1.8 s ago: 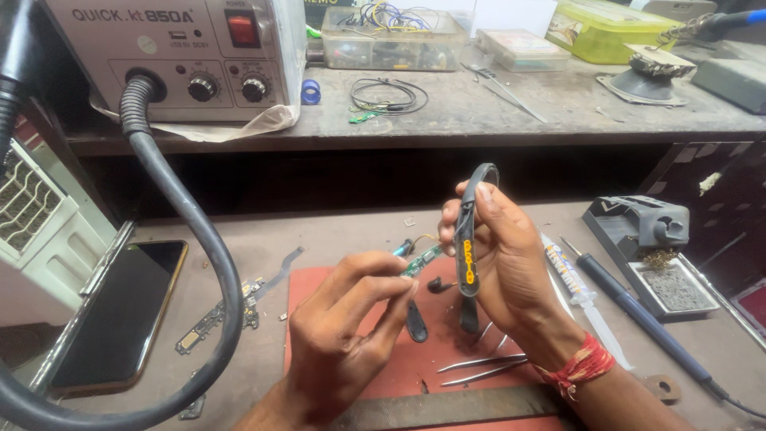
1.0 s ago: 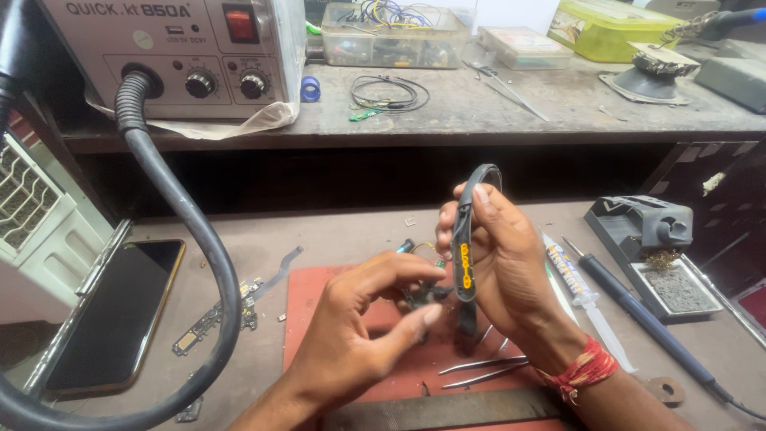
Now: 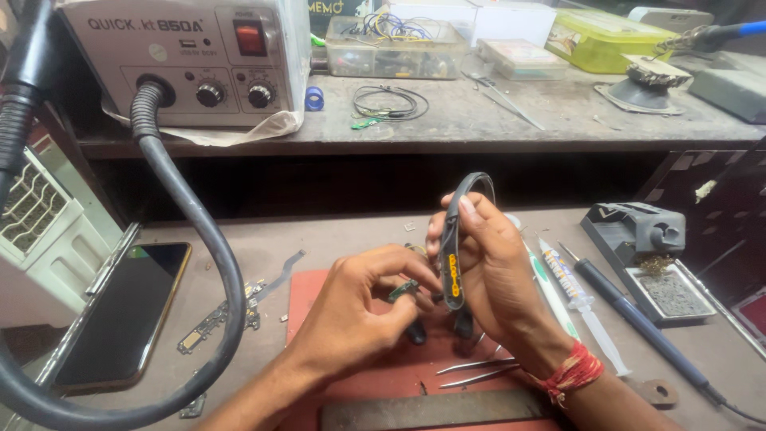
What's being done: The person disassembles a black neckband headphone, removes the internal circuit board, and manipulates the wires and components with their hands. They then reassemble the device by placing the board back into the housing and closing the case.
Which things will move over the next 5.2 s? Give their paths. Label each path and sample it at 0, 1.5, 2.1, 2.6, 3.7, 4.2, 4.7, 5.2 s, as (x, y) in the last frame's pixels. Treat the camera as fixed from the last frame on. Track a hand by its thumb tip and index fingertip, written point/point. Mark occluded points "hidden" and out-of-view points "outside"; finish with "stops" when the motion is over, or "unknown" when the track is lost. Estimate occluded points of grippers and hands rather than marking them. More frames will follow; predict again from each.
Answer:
black neckband headphone: (451, 243) (439, 226) (443, 216) (443, 212) (450, 213) (458, 218) (466, 219) (467, 221)
small green circuit board: (403, 291) (412, 261) (412, 254) (413, 253) (413, 248) (418, 246) (418, 250) (417, 254)
left hand: (415, 297)/(436, 292) (414, 273)/(418, 241) (414, 276)/(413, 241) (415, 270)/(415, 236) (416, 262)/(417, 227) (421, 264)/(418, 223) (418, 264)/(418, 217) (420, 271)/(409, 207)
right hand: (468, 201)/(447, 205) (445, 201)/(436, 198) (444, 225)/(431, 189) (445, 224)/(431, 187) (437, 241)/(434, 212) (440, 241)/(448, 214) (437, 245)/(452, 221) (437, 247)/(452, 226)

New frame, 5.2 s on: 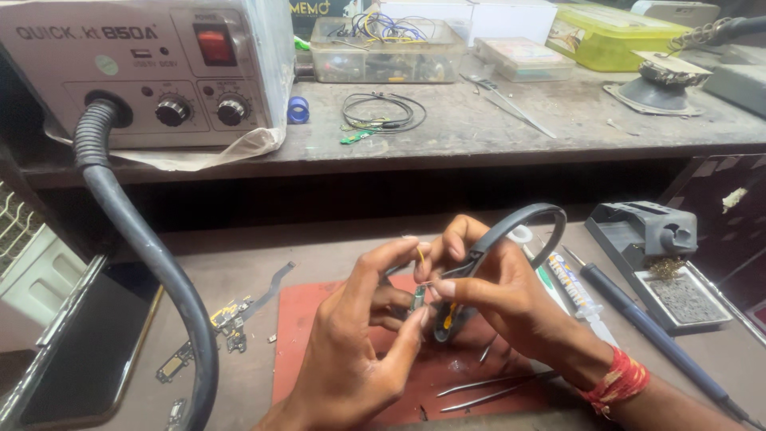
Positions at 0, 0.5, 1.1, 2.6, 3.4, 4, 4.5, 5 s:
black neckband headphone: (476, 256) (466, 261) (466, 252) (460, 260) (457, 251) stops
left hand: (423, 317)/(409, 244) (425, 317)/(418, 243) (420, 315)/(427, 240) (428, 316)/(433, 247) stops
right hand: (442, 288)/(458, 260) (445, 290)/(454, 262) (443, 289)/(450, 260) (436, 295)/(444, 265) stops

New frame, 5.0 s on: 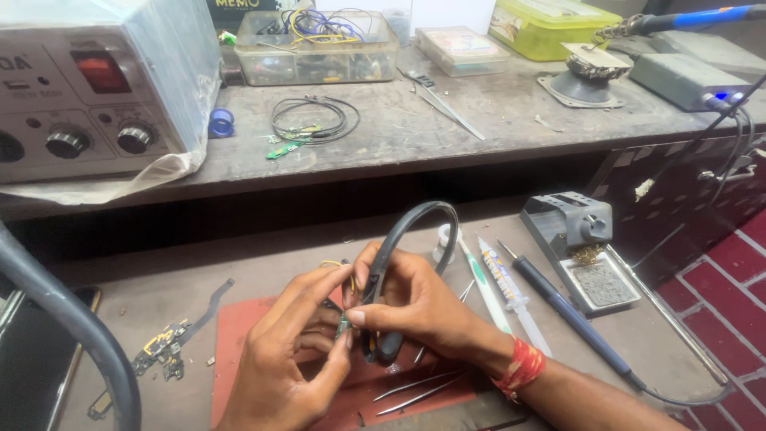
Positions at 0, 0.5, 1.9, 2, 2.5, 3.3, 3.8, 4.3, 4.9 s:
black neckband headphone: (377, 271) (373, 271) (370, 257) (370, 257) (372, 259) (373, 248) (371, 244) (415, 266) (416, 268)
small green circuit board: (343, 326) (341, 321) (340, 305) (340, 305) (341, 305) (343, 295) (338, 295) (362, 318) (364, 329)
left hand: (346, 338)/(349, 270) (343, 334)/(347, 264) (343, 319)/(344, 251) (342, 320)/(345, 253) (345, 320)/(346, 251) (345, 316)/(349, 244) (341, 312)/(336, 248) (347, 334)/(342, 299) (357, 353)/(351, 308)
right hand: (352, 320)/(359, 287) (349, 315)/(356, 282) (350, 297)/(356, 271) (351, 298)/(357, 271) (353, 297)/(359, 272) (352, 289)/(358, 262) (351, 281)/(357, 259) (384, 310)/(381, 278) (385, 310)/(386, 294)

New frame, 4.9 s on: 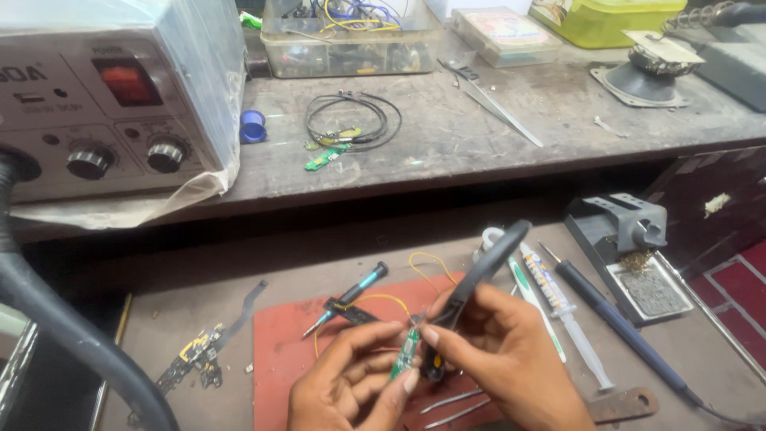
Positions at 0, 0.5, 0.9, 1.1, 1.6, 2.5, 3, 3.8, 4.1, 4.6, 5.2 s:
black neckband headphone: (467, 291) (471, 304) (499, 334) (509, 352) (525, 379) (542, 372) (546, 366) (549, 381) (552, 385) (547, 379) (544, 383)
small green circuit board: (407, 352) (403, 354) (410, 359) (417, 364) (430, 375) (448, 376) (439, 385) (446, 382) (444, 383) (439, 378) (437, 372)
left hand: (401, 379)/(392, 327) (402, 378)/(393, 339) (401, 383)/(400, 349) (400, 387)/(404, 355) (412, 400)/(414, 364) (431, 400)/(436, 368) (427, 401)/(430, 363) (421, 399)/(427, 363) (419, 397)/(425, 364) (411, 393)/(418, 360) (404, 377)/(417, 358)
right hand: (434, 337)/(433, 318) (441, 343)/(428, 336) (452, 361)/(438, 342) (450, 369)/(441, 348) (455, 380)/(452, 362) (472, 380)/(460, 357) (470, 369)/(465, 365) (485, 369)/(481, 359) (484, 371)/(478, 363) (479, 356)/(464, 342) (467, 368)/(482, 369)

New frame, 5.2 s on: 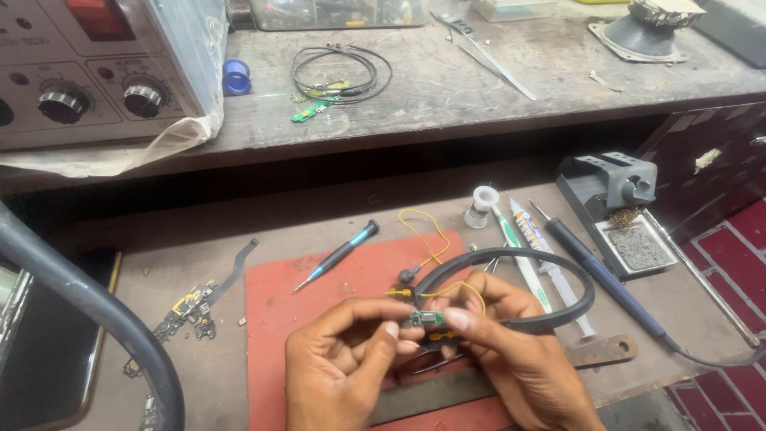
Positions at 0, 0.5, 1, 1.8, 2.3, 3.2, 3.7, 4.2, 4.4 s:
black neckband headphone: (529, 324) (529, 330) (528, 329) (532, 332) (534, 333) (537, 335) (530, 341) stops
small green circuit board: (426, 320) (420, 321) (423, 326) (430, 334) (433, 336) (433, 338) (428, 336) stops
left hand: (393, 325)/(406, 307) (393, 329)/(401, 304) (395, 341)/(402, 309) (401, 348)/(408, 316) (403, 352)/(405, 322) (404, 355)/(404, 330) (390, 340)/(401, 347) (388, 348)/(396, 324) (398, 353)/(400, 330)
right hand: (455, 314)/(470, 315) (451, 318)/(447, 313) (465, 315)/(453, 316) (466, 319)/(455, 322) (469, 322)/(453, 326) (470, 324)/(459, 312) (467, 331)/(446, 296) (452, 334)/(448, 297) (455, 336)/(451, 311)

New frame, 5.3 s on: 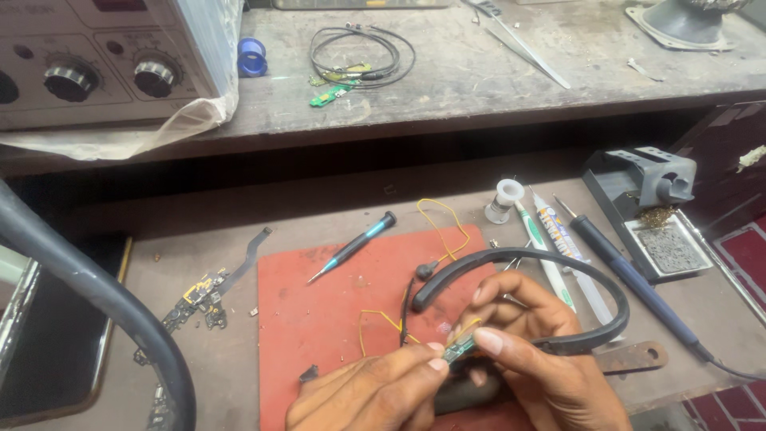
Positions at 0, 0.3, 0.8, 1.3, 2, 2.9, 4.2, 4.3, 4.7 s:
black neckband headphone: (563, 345) (560, 333) (564, 330) (564, 330) (562, 332) (561, 335) (536, 336) (536, 337) (540, 342)
small green circuit board: (460, 348) (455, 339) (449, 335) (448, 333) (450, 340) (450, 355) (441, 320) (440, 319) (446, 324)
left hand: (433, 363)/(433, 358) (422, 352)/(427, 342) (426, 352)/(420, 339) (423, 342)/(419, 340) (433, 347)/(421, 333) (434, 371)/(411, 375) (418, 334)/(417, 312) (417, 329)/(413, 307) (410, 344)/(417, 320)
right hand: (486, 340)/(481, 304) (479, 329)/(475, 286) (479, 322)/(474, 276) (478, 322)/(475, 277) (475, 329)/(469, 272) (474, 337)/(468, 276) (437, 334)/(427, 320) (439, 335)/(431, 323) (441, 338)/(442, 322)

